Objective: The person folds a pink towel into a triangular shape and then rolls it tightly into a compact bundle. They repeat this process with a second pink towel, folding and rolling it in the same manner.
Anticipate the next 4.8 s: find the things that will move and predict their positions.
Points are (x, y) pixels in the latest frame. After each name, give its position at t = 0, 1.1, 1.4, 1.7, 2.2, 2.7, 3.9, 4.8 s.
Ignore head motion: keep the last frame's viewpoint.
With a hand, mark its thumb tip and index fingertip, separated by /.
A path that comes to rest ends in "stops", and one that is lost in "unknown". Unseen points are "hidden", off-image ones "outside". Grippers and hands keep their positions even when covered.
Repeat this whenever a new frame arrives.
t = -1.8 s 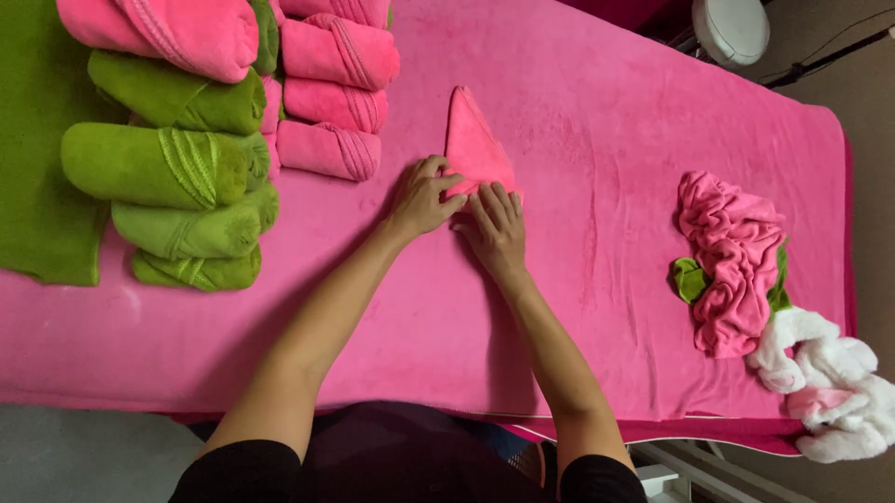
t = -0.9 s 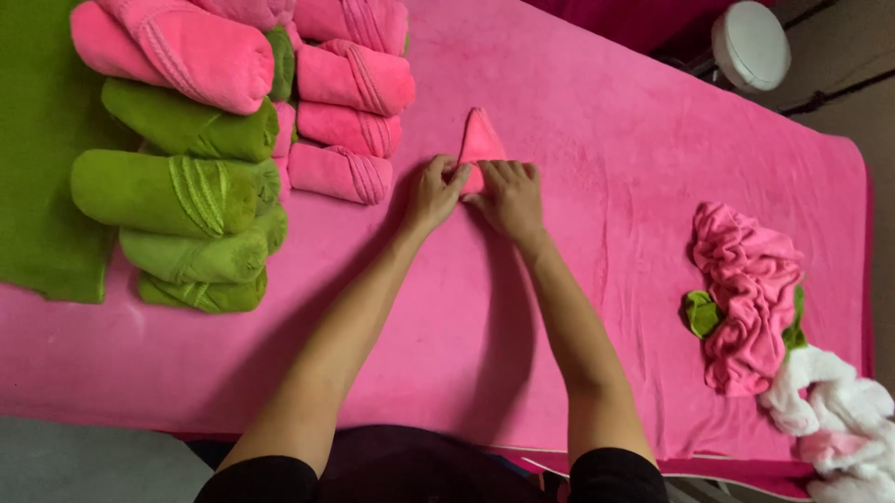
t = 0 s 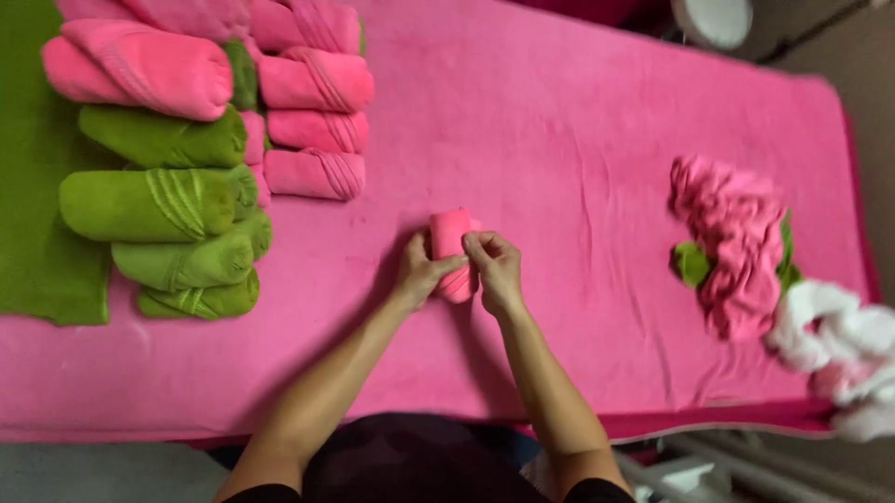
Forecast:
pink towel: (452, 251) (466, 269) (468, 271) (471, 272) (469, 264) stops
left hand: (469, 257)/(446, 230) (451, 267)/(460, 267) (440, 283)/(457, 271) (431, 290)/(448, 282) (454, 291)/(452, 283) (455, 283)/(448, 279) (473, 260)/(467, 243) (476, 255)/(467, 242)
right hand: (467, 235)/(468, 242) (470, 296)/(464, 289) (472, 302)/(464, 296) (474, 302)/(464, 296) (465, 282)/(470, 278) (455, 285)/(466, 274) (443, 285)/(447, 281) (440, 282)/(445, 276)

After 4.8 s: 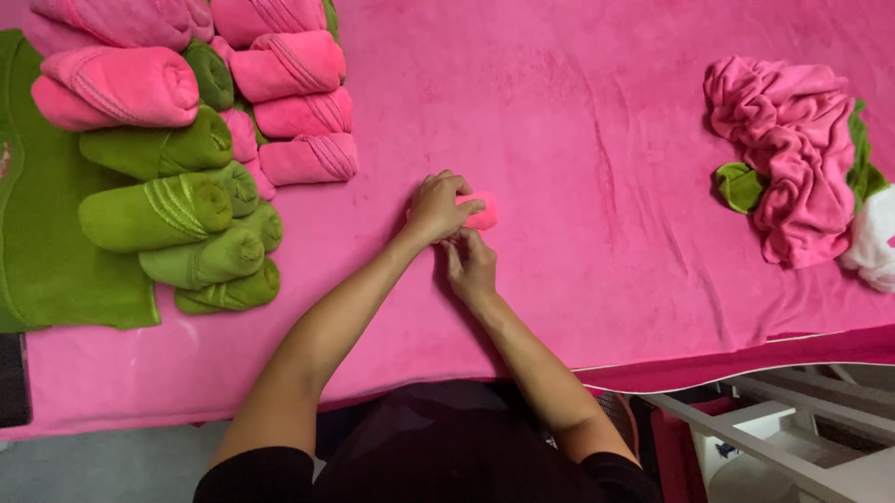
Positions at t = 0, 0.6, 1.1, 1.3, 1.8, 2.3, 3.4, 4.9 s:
pink towel: (471, 211) (470, 208) (468, 209) (470, 206) (469, 207) (469, 207) (466, 205) (462, 230)
left hand: (479, 208)/(469, 196) (478, 197)/(467, 196) (477, 196)/(465, 195) (480, 195)/(467, 193) (477, 197)/(465, 196) (463, 239)/(465, 216) (465, 235)/(457, 182) (455, 253)/(402, 190)
right hand: (445, 240)/(448, 234) (441, 240)/(456, 224) (445, 234)/(455, 226) (449, 232)/(461, 227) (454, 231)/(451, 229) (463, 245)/(472, 226) (476, 214)/(484, 216) (474, 223)/(481, 206)

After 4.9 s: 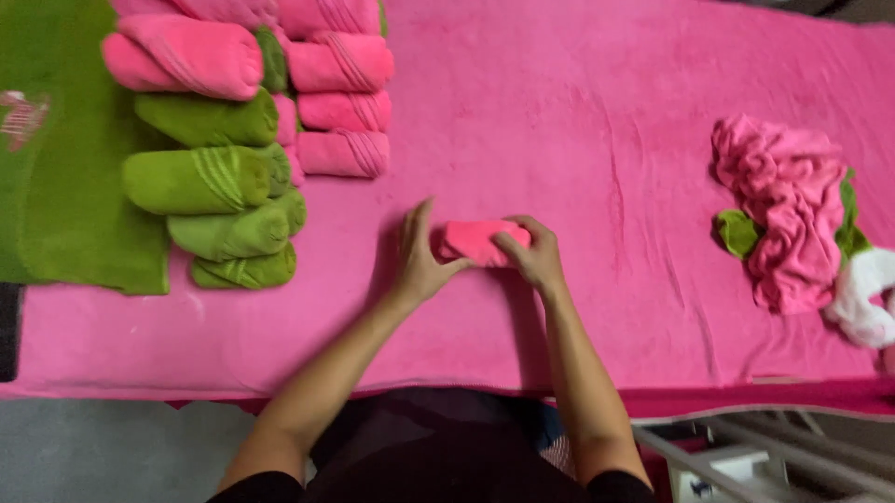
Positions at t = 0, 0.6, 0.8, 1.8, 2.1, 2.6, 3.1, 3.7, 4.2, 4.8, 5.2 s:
pink towel: (482, 242) (484, 233) (485, 229) (474, 234) (475, 215) (472, 218) (463, 224) (466, 271) (478, 270) stops
left hand: (476, 262)/(433, 196) (474, 239)/(479, 218) (468, 252)/(480, 209) (431, 265)/(430, 203) (421, 245)/(405, 207) (426, 251)/(416, 220) (452, 251)/(461, 215) (479, 300)/(471, 249) (473, 286)/(479, 251) (487, 290)/(483, 253) (480, 284)/(483, 252)
right hand: (495, 236)/(502, 220) (497, 193)/(497, 220) (494, 190)/(492, 215) (431, 243)/(464, 198) (431, 193)/(457, 190) (438, 200)/(460, 209) (465, 213)/(474, 209) (436, 296)/(462, 242) (469, 261)/(471, 237) (487, 266)/(480, 243) (474, 272)/(483, 241)

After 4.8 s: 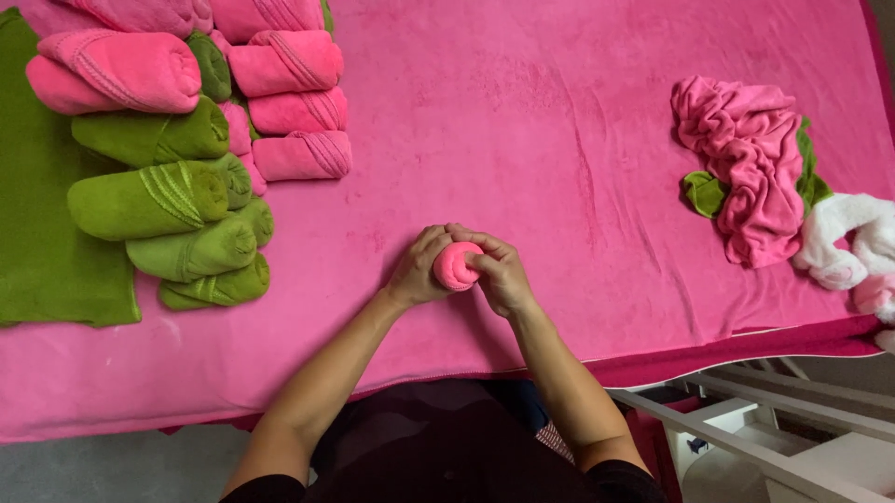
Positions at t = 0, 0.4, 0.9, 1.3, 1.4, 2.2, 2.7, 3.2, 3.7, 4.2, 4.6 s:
pink towel: (457, 265) (459, 262) (468, 257) (456, 249) (460, 247) (458, 264) (314, 139) (302, 122) (306, 117) (306, 115) (292, 116)
left hand: (469, 280)/(461, 244) (462, 275)/(461, 243) (457, 285)/(461, 227) (436, 282)/(446, 230) (440, 282)/(448, 232) (448, 291)/(449, 251) (346, 172)/(336, 113) (339, 164)/(323, 84) (353, 121)/(334, 88) (374, 136)/(337, 85) (427, 244)/(412, 212)
right hand: (466, 257)/(458, 234) (454, 264)/(460, 231) (492, 257)/(481, 223) (480, 228)/(464, 223) (489, 223)/(462, 220) (461, 236)/(462, 240) (480, 225)/(474, 224) (462, 227)/(461, 235) (475, 226)/(481, 234) (473, 229)/(479, 236) (711, 208)/(714, 214)

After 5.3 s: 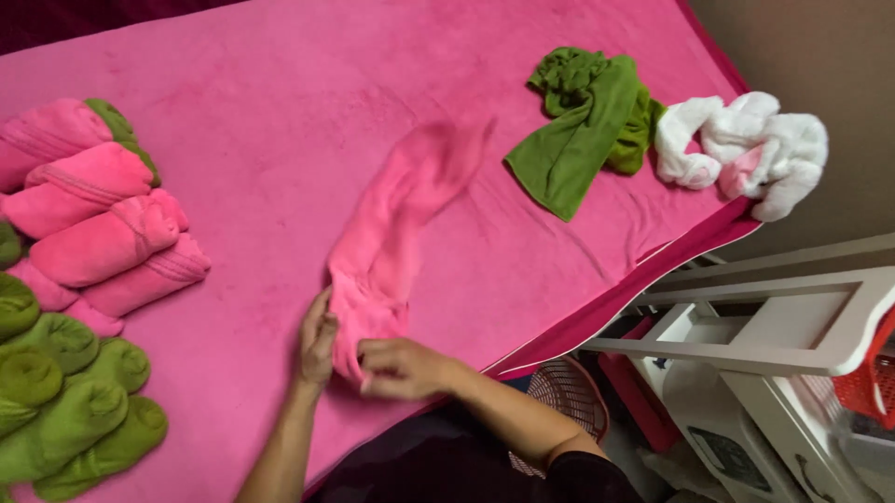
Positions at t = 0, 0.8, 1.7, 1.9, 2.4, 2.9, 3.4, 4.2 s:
pink towel: (387, 245) (402, 308) (362, 353) (364, 364) (310, 216) (365, 333) (374, 330) (352, 338)
left hand: (333, 321)/(333, 285) (367, 323)/(380, 318) (204, 433)/(202, 393) (195, 362)/(200, 353) (141, 327)/(91, 299) (261, 348)/(264, 346) (251, 284)/(250, 281) (257, 337)/(260, 343)
right hand: (372, 378)/(369, 373) (435, 313)/(402, 319) (485, 319)/(442, 282) (448, 241)/(438, 214) (521, 210)/(530, 159) (451, 263)/(450, 258) (419, 220)/(416, 214) (453, 262)/(445, 266)

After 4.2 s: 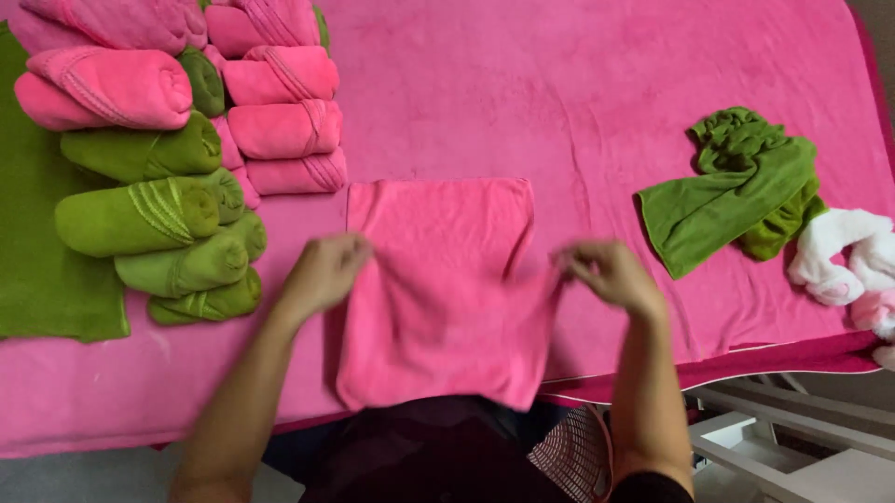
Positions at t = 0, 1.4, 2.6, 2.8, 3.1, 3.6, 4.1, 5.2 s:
pink towel: (445, 293) (487, 291) (469, 140) (520, 54) (455, 145) (452, 201) stops
left hand: (368, 257)/(366, 263) (294, 279)/(278, 272) unknown
right hand: (565, 265)/(555, 265) (699, 308)/(705, 294) (710, 60)/(701, 50) (755, 71)/(768, 54) (592, 240)/(586, 239) (554, 307)/(548, 305) (457, 147)/(455, 120) (474, 202)/(498, 171)

